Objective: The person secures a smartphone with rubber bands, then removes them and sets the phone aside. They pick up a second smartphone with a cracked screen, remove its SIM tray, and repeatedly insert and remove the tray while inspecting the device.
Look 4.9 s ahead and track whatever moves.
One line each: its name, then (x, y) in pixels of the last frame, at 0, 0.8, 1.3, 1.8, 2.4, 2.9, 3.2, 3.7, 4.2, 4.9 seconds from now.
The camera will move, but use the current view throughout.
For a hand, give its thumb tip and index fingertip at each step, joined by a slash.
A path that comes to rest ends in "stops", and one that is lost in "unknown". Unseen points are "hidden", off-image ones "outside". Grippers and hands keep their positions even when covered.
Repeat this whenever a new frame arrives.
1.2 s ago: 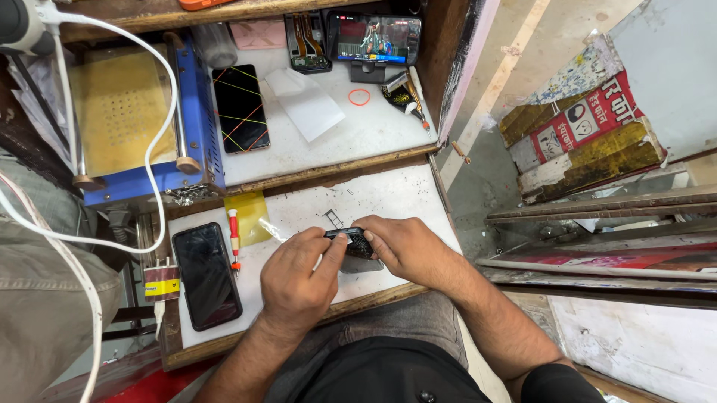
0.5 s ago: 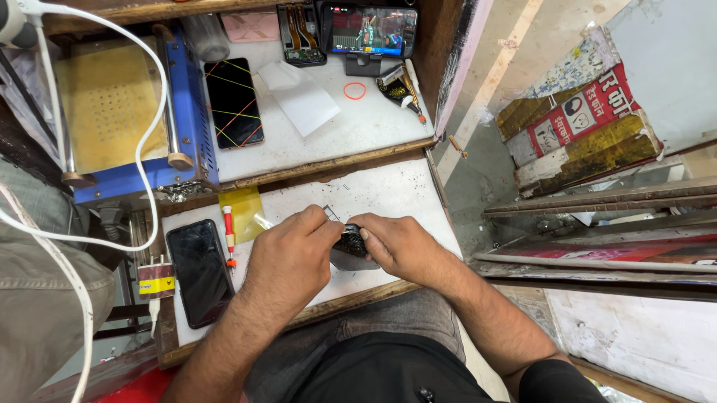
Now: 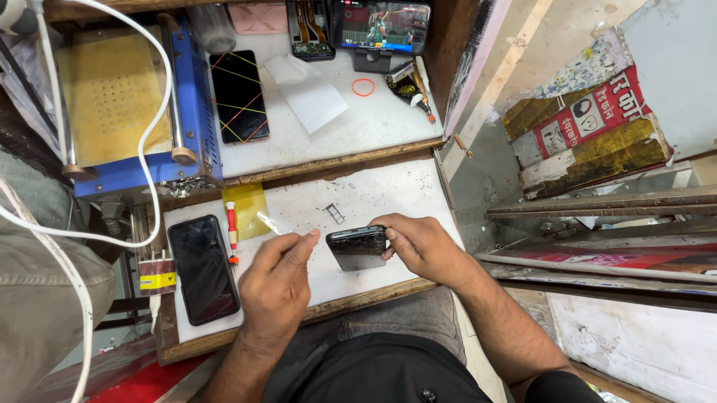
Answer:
black smartphone with cracked screen: (358, 246) (359, 244) (359, 243) (361, 245) (350, 226) (350, 227) (349, 224) (350, 225) (346, 217) (344, 221)
left hand: (311, 249)/(315, 230) (322, 241)/(328, 232) (327, 240)/(337, 229) (340, 246)/(348, 236) (324, 240)/(334, 227) (324, 245)/(330, 239) (325, 243)/(329, 238) (328, 240)/(330, 236) (321, 227)/(328, 214) (322, 233)/(322, 227)
right hand: (385, 232)/(371, 226) (386, 228)/(372, 221) (385, 226)/(370, 219) (368, 226)/(358, 224) (357, 223)/(341, 214) (371, 222)/(363, 208) (371, 219)/(365, 199) (370, 220)/(363, 198) (364, 208)/(359, 190) (366, 213)/(361, 193)

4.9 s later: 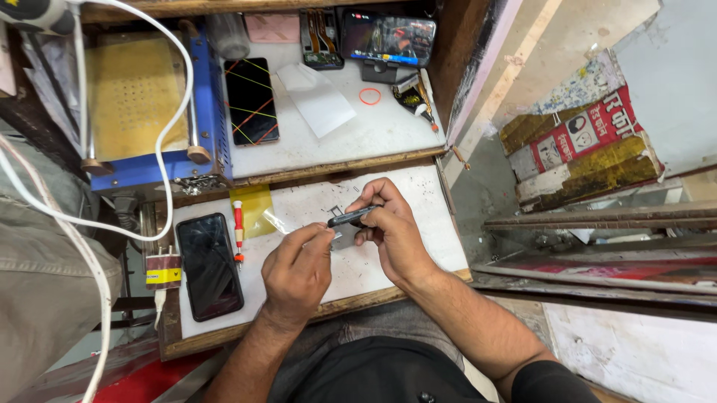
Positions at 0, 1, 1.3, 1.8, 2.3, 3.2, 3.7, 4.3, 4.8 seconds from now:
left hand: (327, 236)/(327, 230) (325, 231)/(329, 225) (320, 229)/(326, 221) (317, 232)/(318, 227) (331, 231)/(339, 224) (339, 228)/(341, 223) (330, 235)/(325, 226) (324, 244)/(334, 229) (318, 231)/(332, 218)
right hand: (369, 218)/(365, 199) (363, 217)/(359, 201) (364, 211)/(352, 199) (369, 219)/(355, 202) (362, 224)/(348, 208) (353, 225)/(340, 212) (352, 229)/(339, 214) stops

